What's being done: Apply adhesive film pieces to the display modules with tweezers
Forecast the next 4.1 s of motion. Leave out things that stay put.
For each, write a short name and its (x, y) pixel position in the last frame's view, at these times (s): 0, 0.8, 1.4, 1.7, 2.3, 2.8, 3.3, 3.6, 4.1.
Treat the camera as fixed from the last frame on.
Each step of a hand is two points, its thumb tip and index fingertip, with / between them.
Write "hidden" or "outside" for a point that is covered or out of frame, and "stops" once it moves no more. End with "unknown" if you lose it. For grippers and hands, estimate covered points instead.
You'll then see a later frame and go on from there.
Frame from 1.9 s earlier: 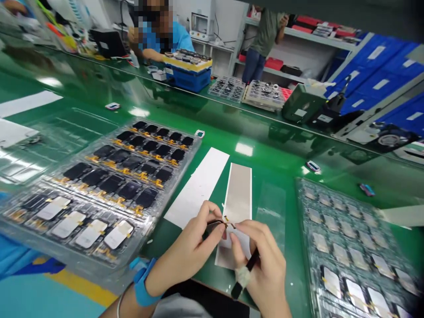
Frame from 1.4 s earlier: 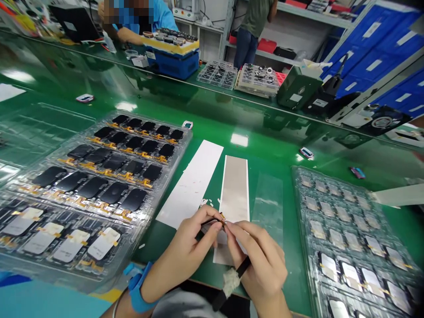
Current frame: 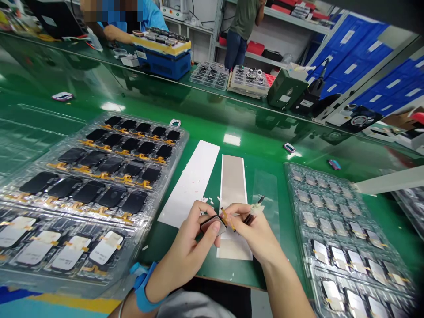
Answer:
black tweezers with taped grip: (254, 211) (255, 221) (253, 214) (304, 241) (297, 253) (298, 251) (286, 258) stops
display module with orange flex cable: (212, 222) (212, 222) (212, 224) (228, 261) hidden hidden (232, 235) stops
left hand: (216, 220)/(213, 222) (217, 219)/(216, 222) (218, 218)/(216, 219) (231, 259)/(240, 254) (240, 285)/(243, 277) (246, 276)/(249, 275) (231, 224)/(233, 226) stops
right hand: (223, 213)/(221, 222) (222, 218)/(222, 224) (230, 212)/(227, 220) (289, 233)/(270, 238) (272, 245)/(273, 247) (284, 244)/(286, 248) (267, 243)/(276, 251) stops

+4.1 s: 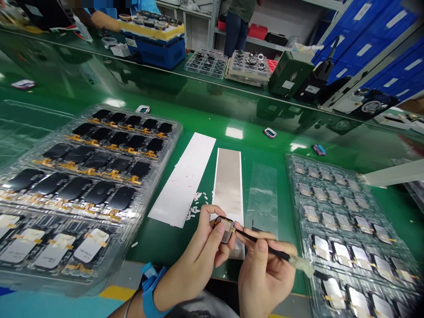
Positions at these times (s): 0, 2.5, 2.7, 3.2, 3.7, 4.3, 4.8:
black tweezers with taped grip: (281, 254) hidden (221, 300) (214, 271) (225, 214) (239, 214) (243, 220)
display module with orange flex cable: (224, 230) outside stops
display module with orange flex cable: (25, 179) (98, 217) (171, 231) (192, 226) stops
left hand: (224, 218)/(226, 221) (106, 211)/(111, 206) (179, 230)/(180, 227) (200, 222)/(203, 225) (196, 224)/(197, 227) (198, 222)/(197, 226) (200, 220)/(200, 224)

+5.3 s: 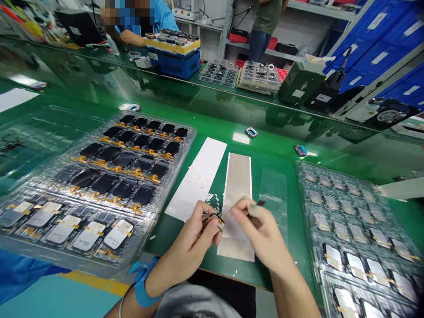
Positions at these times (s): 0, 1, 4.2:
black tweezers with taped grip: (254, 210) (302, 256) hidden
display module with orange flex cable: (212, 222) hidden (55, 178)
display module with orange flex cable: (84, 178) (84, 178) (129, 202)
left hand: (216, 219)/(216, 225) (233, 265)/(241, 267) (134, 201)/(134, 203)
right hand: (237, 210)/(232, 220) (280, 247)/(282, 251) unknown

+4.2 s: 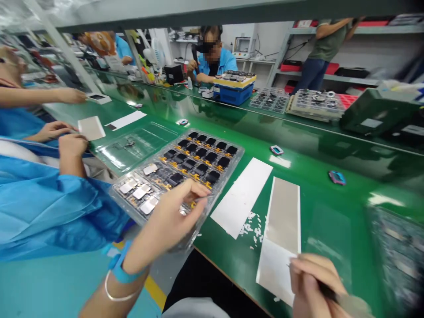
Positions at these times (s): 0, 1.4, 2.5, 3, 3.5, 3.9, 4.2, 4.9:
black tweezers with taped grip: hidden (266, 273) (275, 230) (295, 233) (300, 242) (301, 244) (298, 240) (343, 317)
display module with orange flex cable: (201, 198) (252, 229) (235, 216) (253, 231) (256, 237) (259, 235) (259, 234) hidden
left hand: (204, 198)/(203, 200) (258, 233)/(261, 233) (241, 214)/(242, 220) (260, 238)/(256, 238) (259, 241)/(257, 238) (260, 234)/(259, 237) (263, 234)/(260, 237) (254, 302)/(268, 309)

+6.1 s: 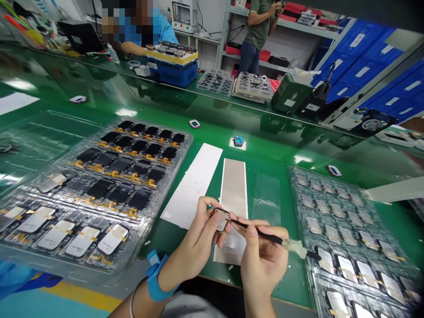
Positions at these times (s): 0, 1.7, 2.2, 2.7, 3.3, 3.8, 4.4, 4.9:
black tweezers with taped grip: (275, 239) hidden hidden hidden (233, 254) (247, 230) (246, 204) (247, 203)
display module with orange flex cable: (221, 219) hidden hidden (72, 187) stops
display module with orange flex cable: (100, 188) (100, 188) (152, 199) (219, 213) (211, 218) (213, 225) (207, 218) (206, 214)
left hand: (218, 210)/(221, 213) (93, 177)/(88, 181) unknown

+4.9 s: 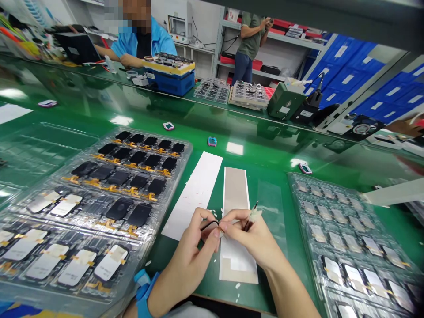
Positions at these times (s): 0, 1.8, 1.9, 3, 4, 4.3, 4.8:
black tweezers with taped grip: (252, 216) hidden outside hidden hidden hidden hidden
display module with orange flex cable: (210, 229) (220, 238) (217, 232) (208, 226) (202, 217) (203, 218) (204, 220)
clear plastic tray of silver-backed modules: (344, 235) (344, 235) (344, 235) (381, 232) (238, 137) (236, 137) (232, 136)
left hand: (217, 226)/(214, 229) (227, 236)/(218, 235) (225, 231)/(214, 228) (215, 221)/(206, 221) (210, 207)/(198, 212) (209, 211)/(201, 215) (211, 211)/(202, 216)

